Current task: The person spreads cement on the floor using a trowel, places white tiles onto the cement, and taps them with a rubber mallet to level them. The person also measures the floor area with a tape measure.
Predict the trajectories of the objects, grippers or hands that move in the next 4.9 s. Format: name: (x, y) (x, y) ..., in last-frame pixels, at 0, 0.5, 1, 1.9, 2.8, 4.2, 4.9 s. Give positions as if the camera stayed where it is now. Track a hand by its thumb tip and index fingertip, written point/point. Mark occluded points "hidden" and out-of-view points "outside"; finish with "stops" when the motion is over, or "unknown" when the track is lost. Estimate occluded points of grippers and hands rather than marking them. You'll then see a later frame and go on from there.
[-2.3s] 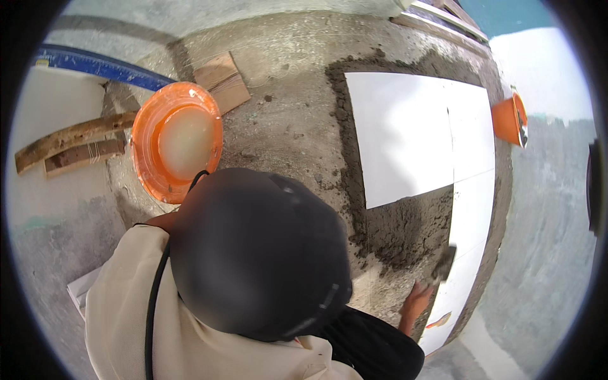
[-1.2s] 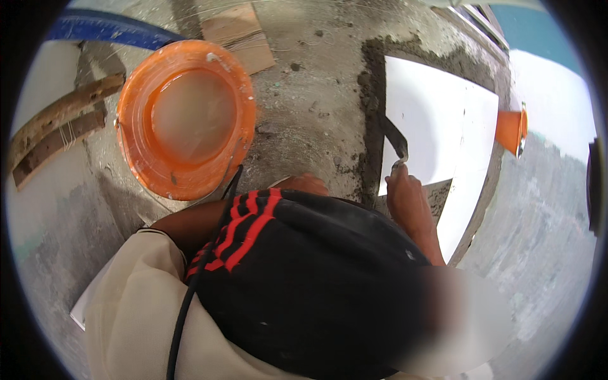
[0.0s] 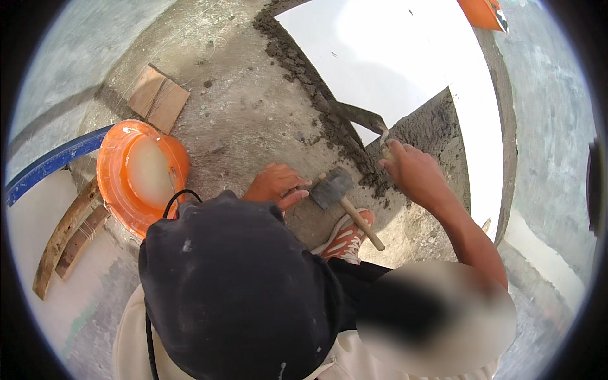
steel trowel with wooden handle: (372, 125) (419, 205) (424, 159) (351, 77) (433, 217) stops
left hand: (306, 195)/(308, 184) (303, 195)/(305, 183) (302, 197)/(304, 186) (306, 200)/(308, 188) (301, 191)/(304, 181) (297, 67)/(298, 72) outside
right hand: (386, 163)/(393, 147) (423, 227)/(430, 210) (431, 188)/(435, 184) (384, 94)/(384, 83) (420, 234)/(429, 232) (394, 215)/(400, 210) (400, 218)/(403, 215)

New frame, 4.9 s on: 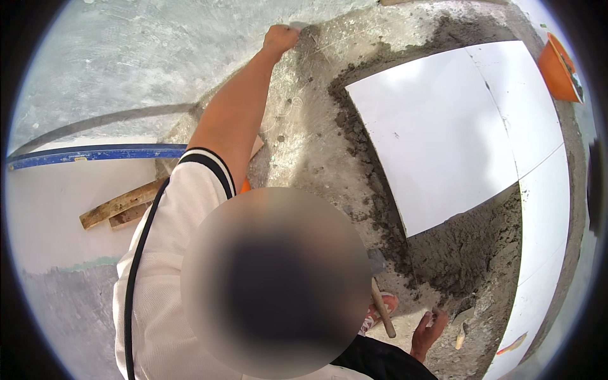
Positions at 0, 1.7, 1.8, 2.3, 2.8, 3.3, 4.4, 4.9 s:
rubber mallet with wooden handle: (375, 277) (375, 277) (375, 277) (375, 277) (369, 275) (374, 278) (473, 226) (491, 283)
left hand: (299, 31)/(294, 36) (315, 32)/(302, 36) (316, 33)/(303, 36) (309, 29)/(294, 32) (340, 19)/(326, 9) (427, 173)/(450, 150) (426, 193)/(451, 159) (510, 199)/(518, 174)
right hand: (428, 314)/(433, 312) (418, 311)/(426, 306) (417, 312)/(425, 306) (414, 309)/(423, 302) (378, 312)/(389, 304) (379, 304)/(391, 295) (461, 251)/(467, 246) (461, 294)/(465, 292)

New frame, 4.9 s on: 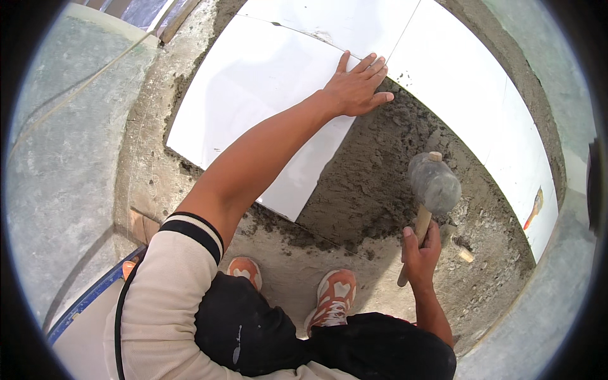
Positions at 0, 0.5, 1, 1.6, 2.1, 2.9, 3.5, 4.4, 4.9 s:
rubber mallet with wooden handle: (430, 198) (447, 165) (453, 91) (461, 84) (501, 152) (395, 179) (392, 174) (402, 183) (396, 191)
left hand: (389, 99)/(382, 67) (390, 103)/(386, 74) (395, 109)/(387, 75) (394, 109)/(387, 75) (385, 94)/(385, 70) (375, 83)/(387, 71) (374, 84)/(388, 70) stops
right hand: (407, 230)/(414, 222) (431, 196)/(437, 188) (451, 118)/(458, 112) (458, 112)/(464, 108) (510, 190)/(497, 173) (399, 123)/(388, 141) (397, 117)/(386, 135) (404, 125)/(396, 145) (399, 129)/(392, 149)

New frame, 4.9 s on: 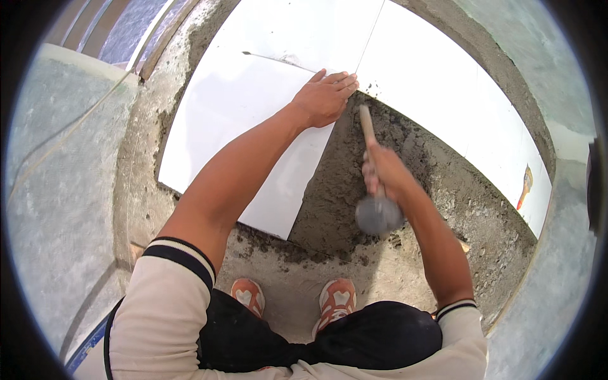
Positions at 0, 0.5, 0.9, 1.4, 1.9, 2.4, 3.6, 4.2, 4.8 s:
rubber mallet with wooden handle: (377, 197) (378, 189) (394, 216) (443, 204) (433, 96) (428, 87) (444, 134) (443, 117) (474, 207)
left hand: (342, 102)/(355, 85) (338, 101)/(351, 84) (340, 96)/(352, 81) (346, 100)/(352, 84) (347, 101)/(350, 83) (347, 101)/(351, 83) (369, 113)/(367, 93) (353, 110)/(349, 87) (343, 131)/(348, 108)
right hand: (372, 138)/(369, 158) (372, 131)/(367, 150) (390, 152)/(385, 172) (460, 235)/(450, 225) (431, 143)/(437, 133) (425, 129)/(433, 118) (435, 182)/(442, 168) (426, 166)/(432, 156) (447, 232)/(441, 233)

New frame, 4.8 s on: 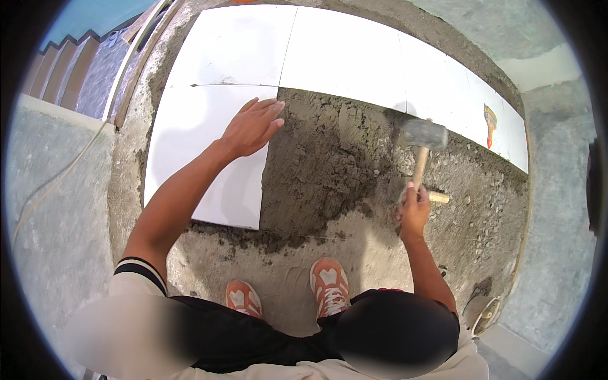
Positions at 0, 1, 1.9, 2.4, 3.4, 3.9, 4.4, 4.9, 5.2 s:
steel trowel with wooden handle: (429, 197) (407, 188) (350, 151) (322, 109) (341, 102) (313, 136) (295, 166) (301, 151) (282, 126)
rubber mallet with wooden handle: (423, 147) (470, 173) stops
left hand: (280, 122)/(281, 103) (247, 299)/(249, 288) (263, 311)/(265, 299) (264, 311)/(267, 298) stops
right hand: (412, 184)/(408, 188) (426, 204)/(434, 192) (374, 169)/(381, 167) (341, 126)/(349, 122) (362, 126)/(370, 116) (341, 153)/(351, 143) (322, 178)/(324, 173) (319, 167)/(327, 155) (303, 123)/(297, 132)

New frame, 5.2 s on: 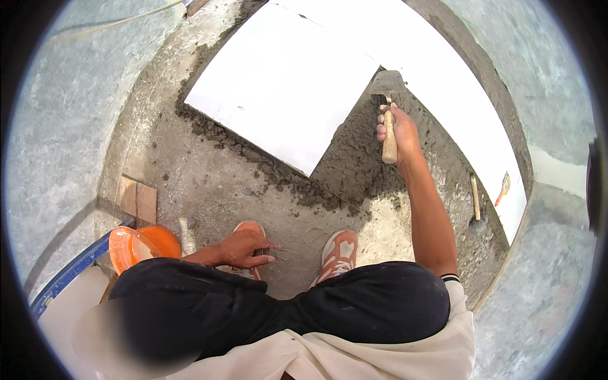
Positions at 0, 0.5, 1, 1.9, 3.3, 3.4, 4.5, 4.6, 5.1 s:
steel trowel with wooden handle: (389, 99) (370, 120) (330, 178) (376, 157) (439, 194) (441, 207) (400, 298) stops
left hand: (270, 261)/(276, 247) (269, 262)/(274, 250) (268, 262)/(273, 250) (268, 259)/(275, 246) (264, 260)/(270, 248) (264, 261)/(270, 248) (210, 256)/(205, 258) (190, 269)/(185, 269) outside
right hand: (392, 105)/(380, 109) (373, 128)/(362, 133) (332, 191)/(321, 197) (382, 184)/(385, 185) (426, 204)/(428, 207) (429, 215)/(429, 217) (354, 367)/(337, 362) outside outside

